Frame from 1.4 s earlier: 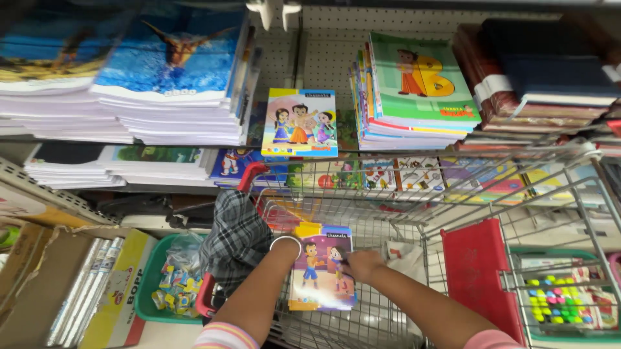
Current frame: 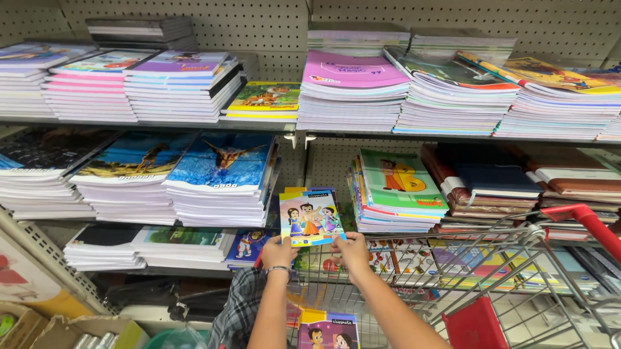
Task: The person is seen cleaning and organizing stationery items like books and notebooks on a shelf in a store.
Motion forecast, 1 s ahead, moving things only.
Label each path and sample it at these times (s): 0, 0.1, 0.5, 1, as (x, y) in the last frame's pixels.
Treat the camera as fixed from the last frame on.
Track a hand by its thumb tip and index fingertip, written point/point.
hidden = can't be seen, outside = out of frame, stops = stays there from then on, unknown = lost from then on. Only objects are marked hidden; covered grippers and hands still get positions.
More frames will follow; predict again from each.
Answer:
yellow and blue notebook with three cartoon children: (310, 217) (311, 219) (311, 215) (339, 309)
left hand: (287, 237)/(284, 236) (289, 238)/(282, 236) (292, 247)/(289, 240) (314, 333)/(320, 325)
right hand: (334, 237)/(345, 235) (336, 236)/(347, 232) (347, 236)/(350, 233) (359, 316)/(354, 309)

